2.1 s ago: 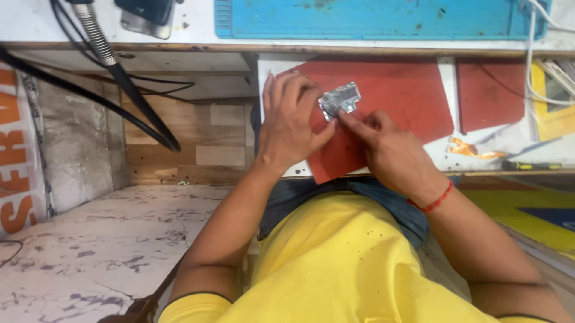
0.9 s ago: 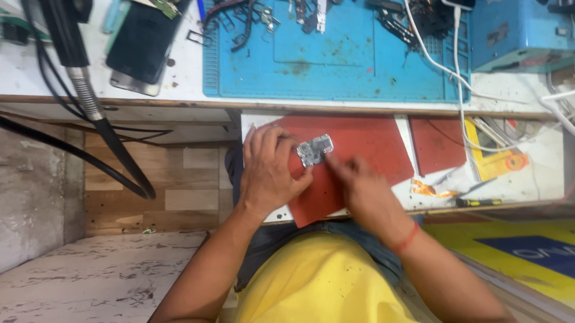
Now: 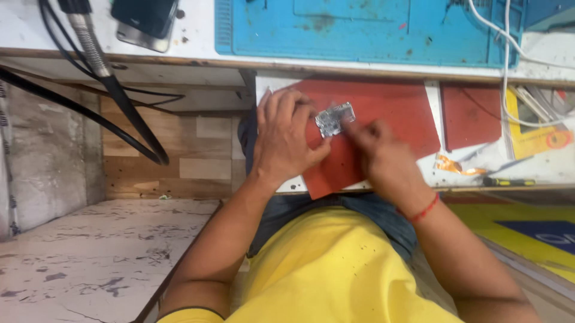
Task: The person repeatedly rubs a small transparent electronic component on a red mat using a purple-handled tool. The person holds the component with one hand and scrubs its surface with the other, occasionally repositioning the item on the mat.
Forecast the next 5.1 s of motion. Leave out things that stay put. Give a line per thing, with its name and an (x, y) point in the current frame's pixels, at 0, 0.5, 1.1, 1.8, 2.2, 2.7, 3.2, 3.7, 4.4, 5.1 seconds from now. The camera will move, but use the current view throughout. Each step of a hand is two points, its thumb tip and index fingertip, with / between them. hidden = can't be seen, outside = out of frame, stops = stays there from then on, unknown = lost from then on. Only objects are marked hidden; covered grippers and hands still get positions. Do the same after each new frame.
purple-handled toothbrush: (340, 119) (336, 126) (333, 130) (338, 125) (356, 104) (349, 109) (353, 105) (357, 107) (346, 119) (336, 131)
left hand: (327, 143)/(313, 115) (327, 142)/(313, 115) (330, 143)/(319, 111) (335, 141)/(325, 109) (335, 141)/(317, 114) (332, 150)/(315, 122) (333, 146)/(315, 121) stops
right hand: (370, 150)/(347, 121) (369, 155)/(342, 125) (360, 155)/(338, 126) (369, 160)/(345, 125) (376, 143)/(363, 109) (372, 150)/(355, 119) (376, 146)/(360, 111) (376, 150)/(362, 116) (369, 151)/(350, 121) (363, 159)/(341, 130)

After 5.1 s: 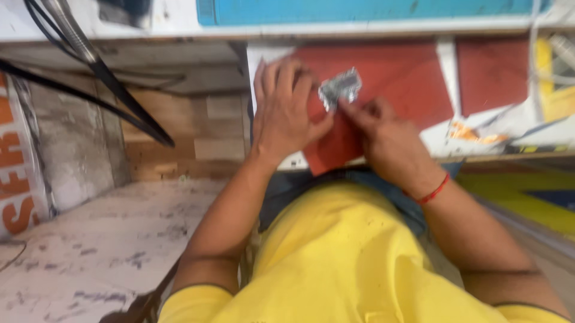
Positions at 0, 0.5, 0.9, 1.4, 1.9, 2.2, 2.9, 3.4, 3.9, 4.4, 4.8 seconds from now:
purple-handled toothbrush: (338, 100) (333, 103) (357, 71) (354, 71) (352, 76) (352, 72) (344, 71) (326, 82) (339, 101) (349, 114) (335, 127)
left hand: (328, 116)/(311, 86) (332, 111)/(316, 78) (331, 117)/(313, 90) (329, 114)/(312, 87) (329, 114)/(312, 86) (333, 119)/(311, 87) (327, 114)/(310, 88) (326, 113)/(309, 82) (327, 110)/(308, 76) (333, 112)/(317, 97) (333, 123)/(347, 127)
right hand: (368, 129)/(343, 98) (365, 130)/(334, 97) (380, 112)/(365, 78) (383, 118)/(360, 76) (379, 119)/(359, 83) (380, 118)/(358, 79) (374, 117)/(353, 81) (363, 124)/(337, 91) (367, 133)/(339, 97) (357, 125)/(354, 98) (343, 150)/(359, 110)

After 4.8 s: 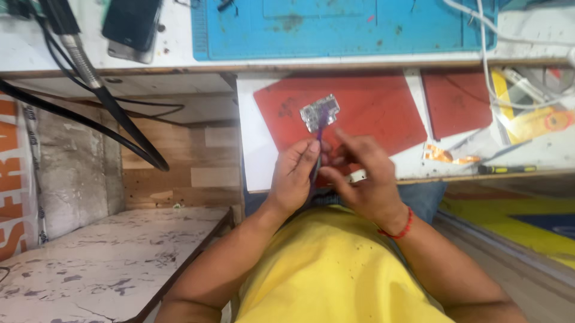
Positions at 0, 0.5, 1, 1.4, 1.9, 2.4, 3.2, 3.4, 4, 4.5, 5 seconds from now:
purple-handled toothbrush: (318, 148) (325, 160) (319, 159) (311, 142) (303, 140) (295, 126) (295, 133) (296, 140) (299, 119) (301, 139) (303, 145)
left hand: (315, 144)/(330, 148) (315, 169)/(327, 161) (305, 169)/(312, 158) (302, 162)/(301, 145) (299, 143)/(296, 136) (287, 148)/(296, 134) (288, 146)/(295, 138) (289, 150)/(295, 142) (293, 143)/(299, 133) (284, 150)/(293, 138) (286, 155)/(293, 145)
right hand: (326, 169)/(337, 130) (356, 139)/(351, 124) (347, 134)/(338, 126) (340, 123)/(332, 114) (330, 131)/(327, 100) (330, 131)/(328, 99) (331, 130)/(332, 90) (332, 131)/(333, 93) stops

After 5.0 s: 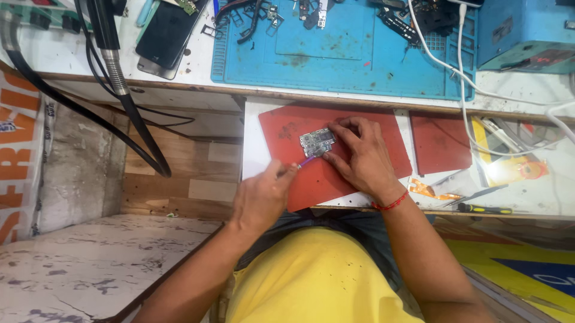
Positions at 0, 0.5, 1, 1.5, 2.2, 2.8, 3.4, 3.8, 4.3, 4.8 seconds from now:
purple-handled toothbrush: (302, 164) (296, 164) (302, 168) (297, 156) (303, 159) (305, 157) (300, 144) (279, 156) (287, 150) (285, 152)
left hand: (285, 171)/(292, 163) (287, 173)/(293, 163) (288, 175)/(295, 164) (291, 171)/(298, 161) (285, 170)/(294, 160) (291, 166)/(297, 160) (286, 158)/(295, 149) (274, 168)/(281, 160) (282, 164)/(287, 157) (282, 163)/(285, 157)

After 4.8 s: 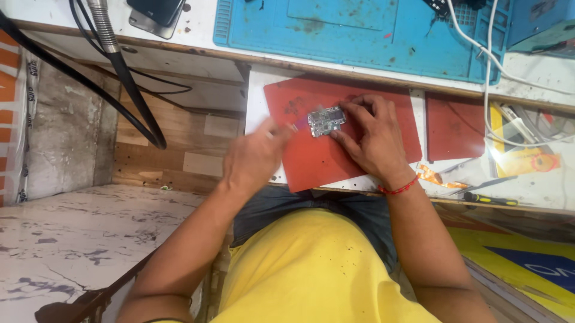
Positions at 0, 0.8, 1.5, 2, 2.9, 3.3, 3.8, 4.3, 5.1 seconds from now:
purple-handled toothbrush: (293, 128) (295, 130) (300, 121) (313, 130) (309, 126) (306, 130) (311, 126) (299, 138) (302, 144)
left hand: (289, 140)/(293, 134) (284, 147)/(294, 139) (292, 141)/(300, 133) (294, 140)/(303, 131) (295, 144)/(307, 134) (294, 144)/(305, 135) (296, 137)/(304, 130) (288, 145)/(297, 138) (285, 149)/(295, 140)

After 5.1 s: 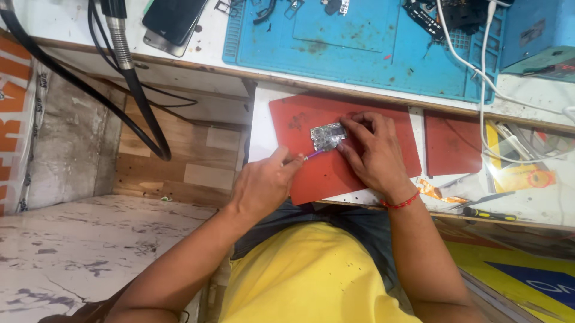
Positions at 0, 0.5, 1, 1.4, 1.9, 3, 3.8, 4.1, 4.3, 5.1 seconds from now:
purple-handled toothbrush: (307, 157) (304, 151) (297, 143) (293, 145) (302, 163) (315, 157) (312, 144) (313, 151) (314, 143) (309, 156)
left hand: (290, 161)/(301, 153) (292, 161)/(301, 153) (289, 159)/(299, 152) (280, 157)/(288, 146) (284, 167)/(296, 162) (297, 159)/(307, 150) (299, 156)/(307, 144) (296, 161)/(307, 151) (294, 153)/(302, 144) (293, 164)/(304, 152)
right hand: (341, 146)/(342, 118) (343, 147)/(345, 119) (342, 148)/(345, 119) (341, 147)/(344, 118) (336, 152)/(344, 119) (340, 150)/(344, 121) (339, 150)/(353, 111) (338, 152)/(355, 108) (337, 151)/(352, 110) (336, 150)/(340, 118)

